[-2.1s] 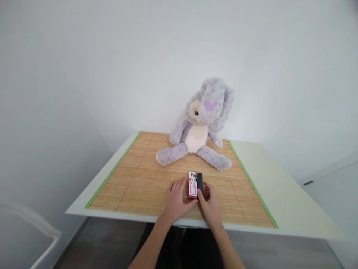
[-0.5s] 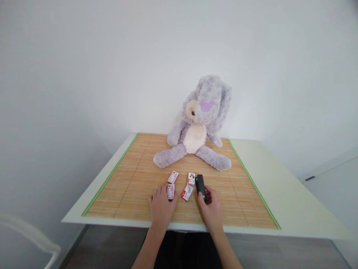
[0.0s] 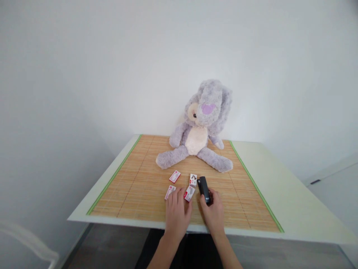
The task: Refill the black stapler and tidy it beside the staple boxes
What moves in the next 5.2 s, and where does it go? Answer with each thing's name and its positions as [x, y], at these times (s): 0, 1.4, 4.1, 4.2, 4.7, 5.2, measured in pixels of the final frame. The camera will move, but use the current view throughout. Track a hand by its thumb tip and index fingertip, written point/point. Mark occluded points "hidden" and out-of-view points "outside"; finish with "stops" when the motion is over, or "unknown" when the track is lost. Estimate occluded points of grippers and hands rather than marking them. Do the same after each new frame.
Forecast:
red and white staple box: [189, 194] [194, 203] [193, 205] [193, 205] [195, 205] [189, 205]
left hand: [188, 201]/[186, 188] [195, 209]/[197, 200] [189, 212]/[192, 199] [188, 212]/[190, 199] [183, 212]/[186, 203] [187, 214]/[187, 198]
right hand: [204, 196]/[207, 189] [205, 199]/[206, 195] [203, 204]/[202, 209] unknown

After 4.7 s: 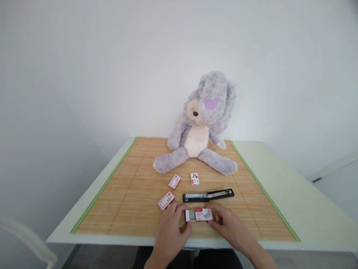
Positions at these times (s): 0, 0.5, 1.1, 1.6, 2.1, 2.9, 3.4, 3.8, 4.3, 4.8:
black stapler: [208, 196] [208, 196] [208, 196] [208, 196] [208, 196] [208, 196] [208, 196] [208, 196] [196, 194] [197, 196]
red and white staple box: [200, 214] [193, 215] [194, 216] [189, 216] [191, 215] [194, 215] stops
left hand: [186, 224]/[189, 213] [190, 226]/[190, 206] [187, 226]/[191, 211] [186, 225]/[191, 215] [186, 225]/[191, 214] [186, 225]/[191, 213] [190, 224]/[189, 204] [191, 221]/[190, 200] [191, 221]/[190, 200] [191, 222]/[192, 205]
right hand: [212, 222]/[207, 210] [195, 201]/[193, 198] [195, 204]/[194, 205] [196, 218]/[191, 219] [196, 217]/[193, 219] [206, 222]/[200, 211] [221, 206]/[221, 191] [226, 197]/[223, 189] [201, 194]/[201, 191] [199, 199]/[196, 192]

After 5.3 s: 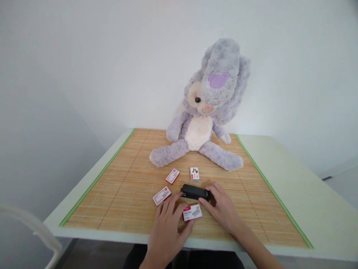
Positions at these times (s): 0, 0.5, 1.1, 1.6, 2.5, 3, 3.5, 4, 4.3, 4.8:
red and white staple box: [192, 212] [188, 213] [184, 212] [172, 204] [156, 199] [153, 199] [149, 199] [146, 204] [143, 207] [127, 224]
red and white staple box: [173, 176] [173, 176] [173, 176] [173, 176] [173, 176] [168, 175] [149, 180] [144, 183] [143, 184] [129, 187]
red and white staple box: [162, 196] [162, 196] [162, 196] [164, 195] [144, 198] [132, 213] stops
left hand: [188, 219]/[190, 207] [185, 220]/[184, 212] [182, 216]/[180, 212] [173, 207]/[167, 191] [160, 196]/[155, 185] [172, 189]/[174, 179] [154, 192]/[153, 184] [152, 191]/[145, 183] [150, 189]/[147, 181] [196, 173]/[198, 177]

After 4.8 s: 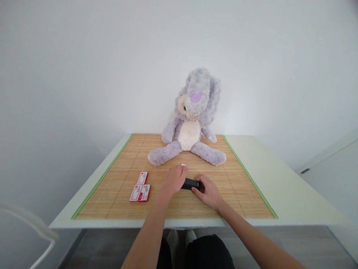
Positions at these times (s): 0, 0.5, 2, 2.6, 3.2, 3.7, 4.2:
black stapler: [190, 184] [189, 184] [154, 185] [144, 188] stops
small white box with black picture: [184, 166] [152, 173] [139, 177] stops
left hand: [187, 167]/[190, 171] [151, 171]/[156, 174] [140, 183]/[141, 180] [136, 184]/[138, 181] [137, 184]/[138, 181] [148, 205]/[148, 200] [151, 224]/[150, 236]
right hand: [195, 189]/[196, 184] [195, 188]/[196, 184] [157, 201]/[158, 188] [144, 204]/[148, 189] [146, 204]/[148, 189] [176, 205]/[175, 200] [218, 224]/[219, 235]

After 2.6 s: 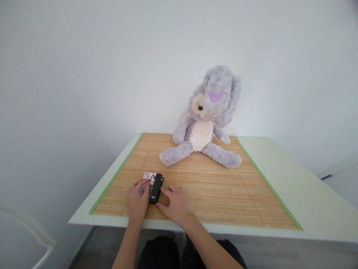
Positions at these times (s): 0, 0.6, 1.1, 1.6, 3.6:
left hand: [149, 184]/[150, 181] [149, 184]/[150, 181] [162, 206]/[161, 201] [165, 226]/[163, 238] [148, 220]/[146, 213]
right hand: [157, 205]/[160, 189] [159, 205]/[161, 189] [191, 208]/[190, 203] [237, 231]/[237, 243] [239, 226]/[236, 222]

